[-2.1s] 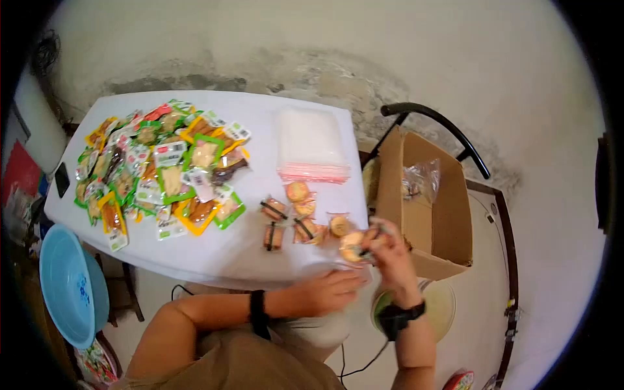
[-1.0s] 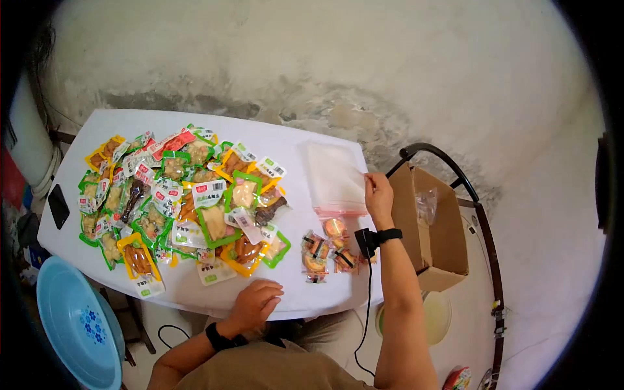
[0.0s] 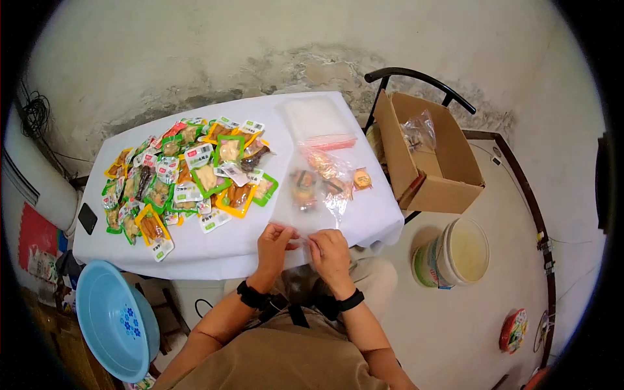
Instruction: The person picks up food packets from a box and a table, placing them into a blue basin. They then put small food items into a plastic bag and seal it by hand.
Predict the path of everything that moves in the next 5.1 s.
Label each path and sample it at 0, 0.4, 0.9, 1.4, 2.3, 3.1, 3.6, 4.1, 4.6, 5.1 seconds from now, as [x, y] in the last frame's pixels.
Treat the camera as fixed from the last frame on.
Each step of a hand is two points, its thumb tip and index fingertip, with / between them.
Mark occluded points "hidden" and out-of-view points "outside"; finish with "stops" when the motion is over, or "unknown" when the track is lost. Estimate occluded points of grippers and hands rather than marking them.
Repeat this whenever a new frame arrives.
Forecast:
clear zip bag with red seal: [312, 200] [307, 199] [286, 206] [273, 164] [272, 181] [256, 177] [258, 177] [263, 178] [282, 113] [300, 182]
wrapped round biscuit: [303, 181] [303, 181] [303, 181] [304, 196] [305, 225] hidden hidden hidden hidden [279, 169]
wrapped round biscuit: [333, 186] [333, 186] [333, 186] [333, 186] [333, 186] [333, 186] [287, 211] [292, 204] [296, 197] [301, 190]
left hand: [289, 226]/[290, 228] [286, 235]/[285, 237] [260, 240]/[253, 231] [243, 183]/[246, 163] [270, 202]/[271, 187] [264, 192]/[266, 181] [269, 191]/[271, 180] [268, 203]/[269, 189] [258, 95]/[262, 85] [282, 204]/[284, 197]
right hand: [310, 242]/[314, 234] [308, 240]/[309, 235] [315, 239]/[313, 233] [335, 153]/[341, 141] [305, 224]/[303, 217] [331, 192]/[338, 177] [295, 211]/[292, 209] [276, 213]/[271, 202] [298, 115]/[299, 76] [323, 218]/[328, 211]

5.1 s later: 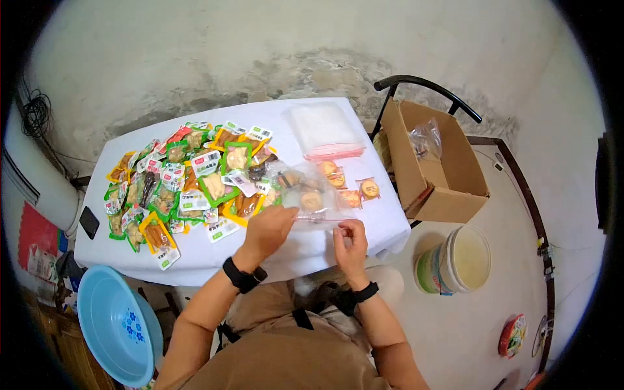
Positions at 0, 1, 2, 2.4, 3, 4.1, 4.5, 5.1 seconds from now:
clear zip bag with red seal: [310, 193] [353, 167] [363, 200] [368, 205] [368, 206] [368, 206] [376, 205] [375, 205]
wrapped round biscuit: [311, 201] hidden [378, 193] hidden hidden hidden hidden hidden
wrapped round biscuit: [312, 202] [312, 202] [332, 244] [360, 212] [382, 212] stops
wrapped round biscuit: [313, 187] [313, 187] [313, 187] [313, 187] [313, 187] [301, 197] [332, 229] hidden
left hand: [293, 217]/[295, 209] [331, 162]/[325, 131] [326, 240]/[332, 237] [363, 213]/[363, 206] [351, 233]/[355, 224] [304, 193]/[304, 191] [335, 223]/[338, 215] [342, 219]/[339, 207]
right hand: [334, 230]/[338, 223] [389, 148]/[389, 139] [360, 225]/[361, 216] [352, 233]/[355, 217] [365, 235]/[369, 219] [374, 216]/[380, 205] [364, 226]/[369, 217] [355, 233]/[356, 225]

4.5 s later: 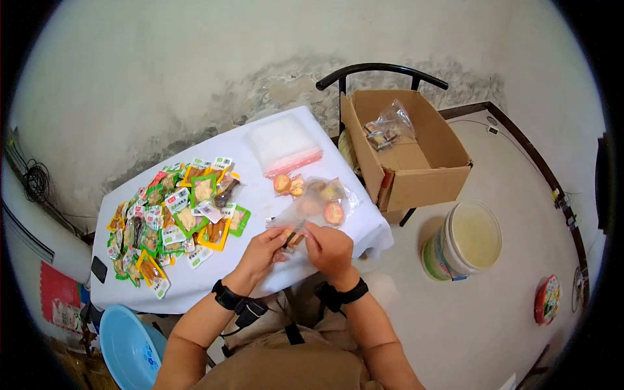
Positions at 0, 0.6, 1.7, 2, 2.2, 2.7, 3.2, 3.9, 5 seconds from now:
wrapped round biscuit: [282, 183] [282, 183] [259, 241] [294, 239] [313, 213] [317, 201] [320, 202] [320, 203] [313, 198]
wrapped round biscuit: [296, 187] [296, 187] [296, 187] [296, 187] [296, 187] [296, 187] [304, 182] [261, 231] [322, 232]
left hand: [286, 232]/[292, 225] [300, 227]/[298, 216] [250, 241]/[254, 223] [285, 239]/[293, 232] [308, 219]/[312, 205] [283, 268]/[298, 253] [301, 188]/[309, 176] [254, 221]/[260, 214] [292, 249]/[298, 241]
right hand: [310, 231]/[311, 221] [302, 239]/[302, 231] [308, 232]/[311, 219] [304, 240]/[302, 227] [303, 244]/[300, 234] [313, 237]/[312, 226] [316, 236]/[315, 226] [315, 231]/[314, 222] [345, 220]/[343, 214]

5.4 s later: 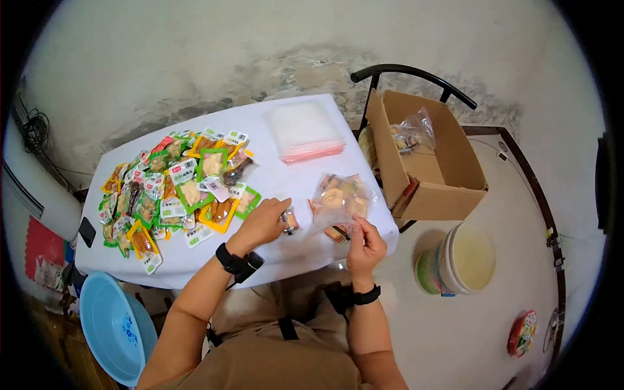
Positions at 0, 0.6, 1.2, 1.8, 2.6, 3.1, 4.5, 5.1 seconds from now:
clear zip bag with red seal: [338, 207] [346, 213] [345, 213] [344, 211] [345, 210] [364, 232] [343, 217] [343, 219]
wrapped round biscuit: [289, 221] [329, 246] [343, 235] [338, 233] hidden hidden hidden hidden
wrapped round biscuit: [316, 207] [316, 207] [316, 207] [277, 216] [325, 238] hidden hidden hidden
wrapped round biscuit: hidden hidden [359, 185] [359, 185] [359, 185] [359, 185] [341, 238] [343, 239]
left hand: [286, 221]/[289, 201] [317, 241]/[320, 242] [307, 203]/[301, 192] [264, 213]/[259, 217] [323, 246]/[322, 232] [304, 231]/[308, 224] [318, 239]/[328, 232] [322, 238]/[323, 225]
right hand: [356, 225]/[355, 215] [350, 228]/[352, 218] [366, 222]/[364, 212] [356, 222]/[356, 211] [345, 232]/[346, 223] [407, 224]/[405, 213] [368, 212]/[369, 203] [355, 247]/[356, 238]

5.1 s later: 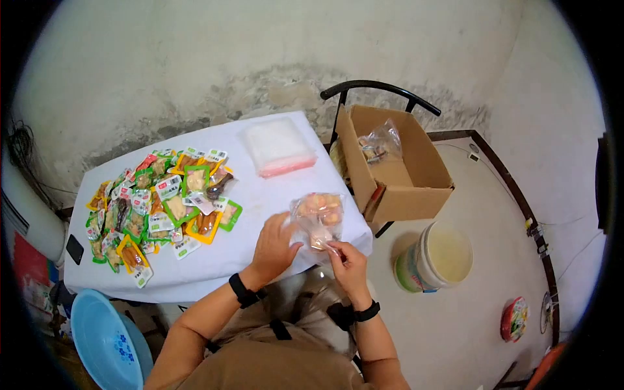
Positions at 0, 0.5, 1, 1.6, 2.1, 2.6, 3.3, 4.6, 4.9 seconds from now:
clear zip bag with red seal: [318, 222] [321, 200] [305, 194] [300, 198] [299, 194] [292, 208] [288, 209] [304, 208] [306, 210]
left hand: [301, 241]/[301, 229] [286, 178]/[280, 180] [277, 156]/[278, 162] [270, 155]/[269, 160] [259, 156]/[263, 155] [262, 165]/[264, 168] [325, 175]/[321, 166] [270, 175]/[268, 171] [273, 178]/[270, 176]
right hand: [332, 247]/[332, 239] [350, 182]/[349, 181] [335, 180]/[344, 157] [333, 190]/[337, 174] [349, 174]/[350, 171] [346, 168]/[348, 166] [329, 167]/[332, 164] [350, 175]/[350, 173] [354, 177]/[354, 177]

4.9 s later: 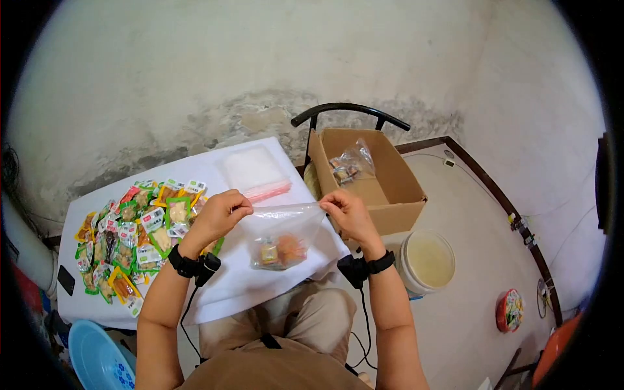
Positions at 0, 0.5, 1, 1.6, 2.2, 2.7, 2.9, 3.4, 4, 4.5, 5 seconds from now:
clear zip bag with red seal: [282, 237] [276, 234] [283, 225] [365, 153] [360, 193] stops
left hand: [249, 210]/[246, 208] [250, 203]/[248, 203] [242, 200]/[242, 200] [243, 267]/[242, 258] stops
right hand: [325, 203]/[325, 202] [321, 204]/[323, 196] [294, 198]/[295, 198] [365, 132]/[373, 134] [387, 185]/[391, 186] [345, 168]/[348, 161] [348, 171]/[358, 174] [348, 170]/[346, 156] [353, 164]/[354, 161] [346, 179]/[353, 165] [347, 171]/[363, 160]

